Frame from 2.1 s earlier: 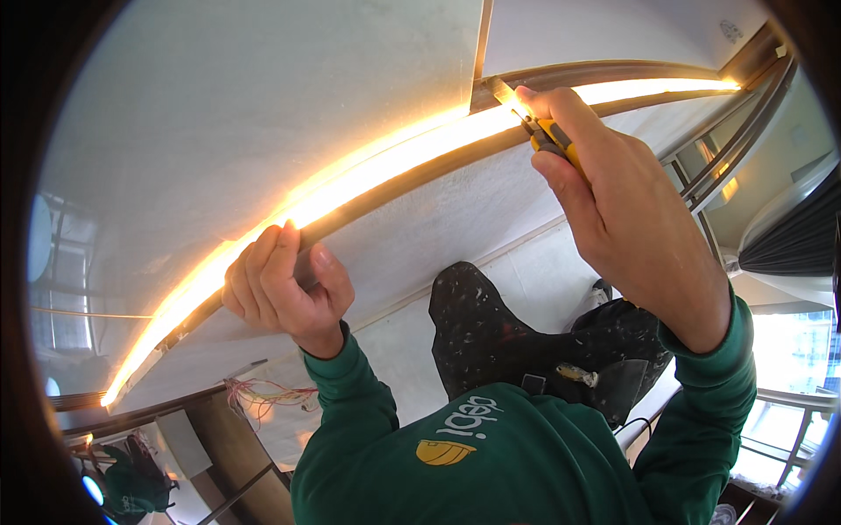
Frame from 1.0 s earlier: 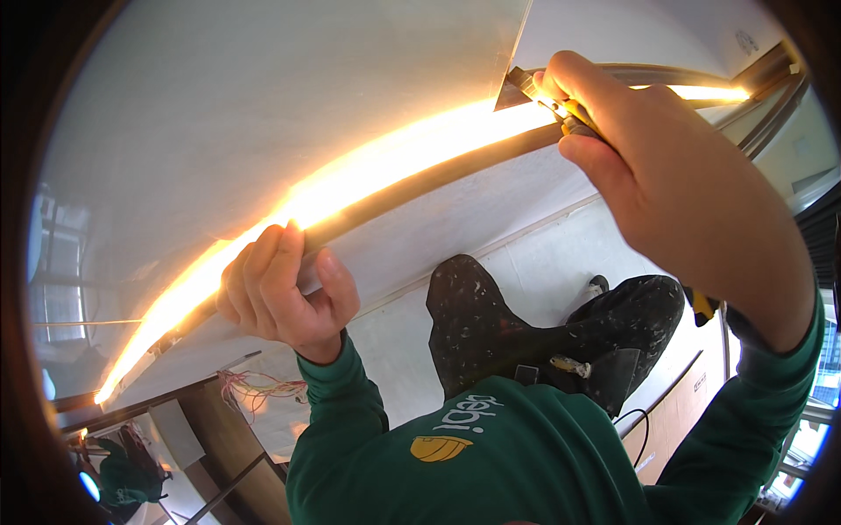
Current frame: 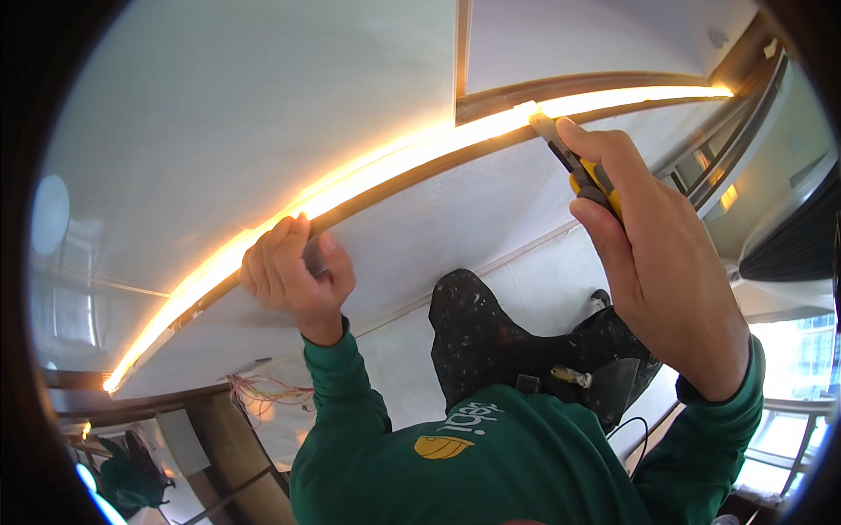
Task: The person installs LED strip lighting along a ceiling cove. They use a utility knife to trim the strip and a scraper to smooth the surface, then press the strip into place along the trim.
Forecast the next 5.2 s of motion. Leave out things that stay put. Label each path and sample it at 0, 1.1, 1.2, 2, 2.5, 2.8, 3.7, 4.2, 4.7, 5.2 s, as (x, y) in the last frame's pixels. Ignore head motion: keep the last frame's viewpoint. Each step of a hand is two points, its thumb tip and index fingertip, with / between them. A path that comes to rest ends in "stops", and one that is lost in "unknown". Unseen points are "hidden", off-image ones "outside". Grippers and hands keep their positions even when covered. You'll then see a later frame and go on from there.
yellow and black utility knife: (585, 175) (510, 143) (509, 143) (508, 145) (516, 136) (525, 163) (518, 143) (521, 143) (523, 145) (537, 131)
left hand: (320, 229)/(300, 215) (322, 236)/(297, 222) (322, 237)/(297, 223) (339, 232)/(310, 218) (333, 225)/(309, 214) (337, 243)/(305, 229) (328, 242)/(294, 225) (329, 243)/(293, 228) (333, 246)/(296, 228) (347, 251)/(308, 226)
right hand: (570, 193)/(558, 128) (514, 167)/(508, 122) (514, 168)/(508, 122) (494, 156)/(486, 108) (516, 160)/(516, 123) (541, 198)/(524, 135) (509, 159)/(501, 117) (514, 159)/(503, 118) (519, 161)/(509, 113) (540, 147)/(519, 99)

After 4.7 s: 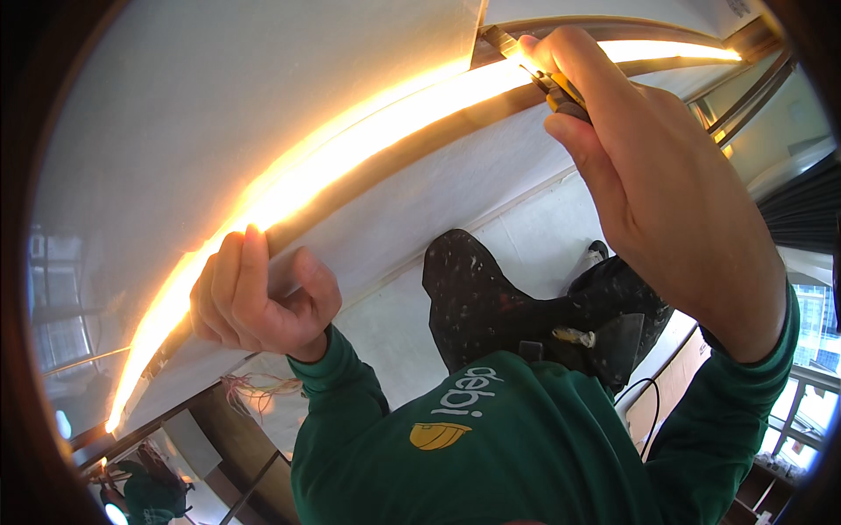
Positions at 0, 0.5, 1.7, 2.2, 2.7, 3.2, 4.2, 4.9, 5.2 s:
yellow and black utility knife: (562, 94) (581, 77) (710, 302) (753, 205) (761, 105) (731, 72) (724, 67) (744, 96) (724, 75)
left hand: (301, 244)/(250, 230) (320, 245)/(264, 225) (353, 284)/(305, 259) (744, 131)/(753, 96) (724, 60)/(706, 25) (701, 49)/(678, 16) (699, 51)/(684, 13) (693, 51)/outside (691, 51)/outside
right hand: (556, 116)/(541, 49) (587, 100)/(552, 31) (722, 281)/(713, 260) (758, 193)/(748, 181) (763, 116)/(761, 109) (732, 86)/(736, 83) (726, 80)/(734, 84) (746, 111)/(748, 106) (725, 86)/(729, 83)

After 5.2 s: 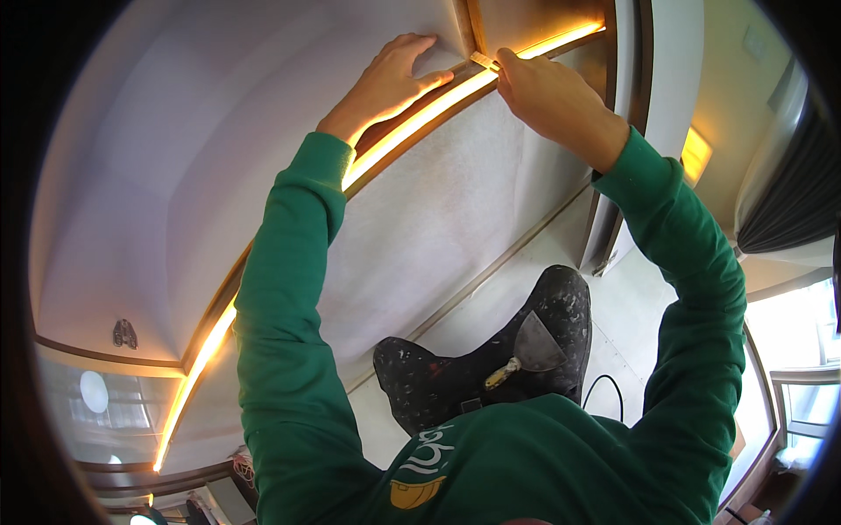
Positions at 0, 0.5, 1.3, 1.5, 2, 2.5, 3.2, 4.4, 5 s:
yellow and black utility knife: (495, 67) (496, 65) (490, 61) (497, 59) (513, 57) (492, 64) (502, 68) (504, 61) (512, 57)
left hand: (453, 75)/(427, 40) (456, 76)/(430, 37) (456, 70)/(439, 37) (462, 68)/(444, 33) (473, 66)/(458, 32) (458, 71)/(441, 34) (451, 72)/(447, 28) (463, 65)/(454, 25) (471, 65)/(465, 24)
right hand: (501, 77)/(511, 69) (500, 75)/(509, 64) (501, 69)/(505, 62) (520, 72)/(526, 71) (538, 92)/(547, 89) (499, 70)/(505, 68) (514, 78)/(519, 73) (517, 82)/(529, 77) (557, 79)/(564, 76)

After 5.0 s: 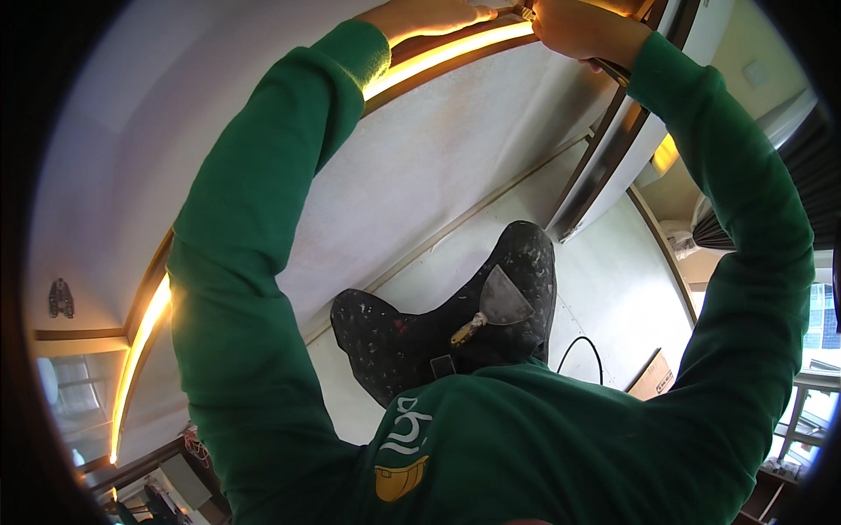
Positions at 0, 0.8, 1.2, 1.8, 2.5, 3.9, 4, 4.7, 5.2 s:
yellow and black utility knife: (528, 14) (531, 16) (521, 19) (592, 34) (532, 10) (554, 23) (550, 20) (560, 281) (556, 263)
left hand: (490, 11)/outside (494, 8)/outside (485, 12)/outside (489, 13)/outside (492, 11)/outside (520, 16)/outside (518, 14)/outside (473, 20)/outside (476, 16)/outside
right hand: (568, 45)/(575, 44) (564, 51)/(569, 46) (535, 32)/(539, 44) (595, 42)/(604, 42) (535, 14)/(545, 20) (555, 30)/(560, 28) (548, 24)/(554, 26) (546, 269)/(550, 264) (548, 263)/(554, 256)

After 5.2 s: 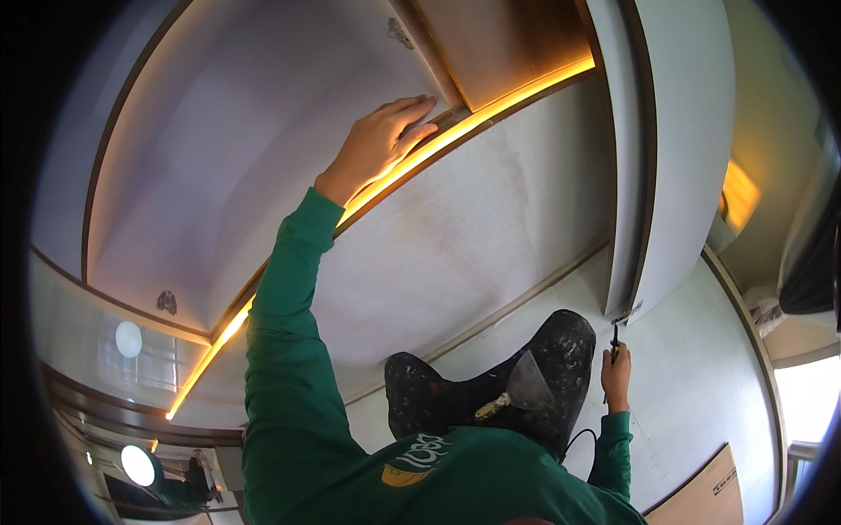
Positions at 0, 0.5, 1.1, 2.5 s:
yellow and black utility knife: (614, 354) (606, 399) hidden hidden
metal scraper with yellowish handle: (514, 395) (514, 395) (507, 391) (493, 316)
left hand: (434, 127)/(431, 102) (281, 286)/(267, 260) (480, 416)/(479, 400) (493, 351)/(484, 340)
right hand: (605, 354)/(613, 346) (602, 404)/(606, 393) (607, 346)/(609, 339) (600, 298)/(606, 294)

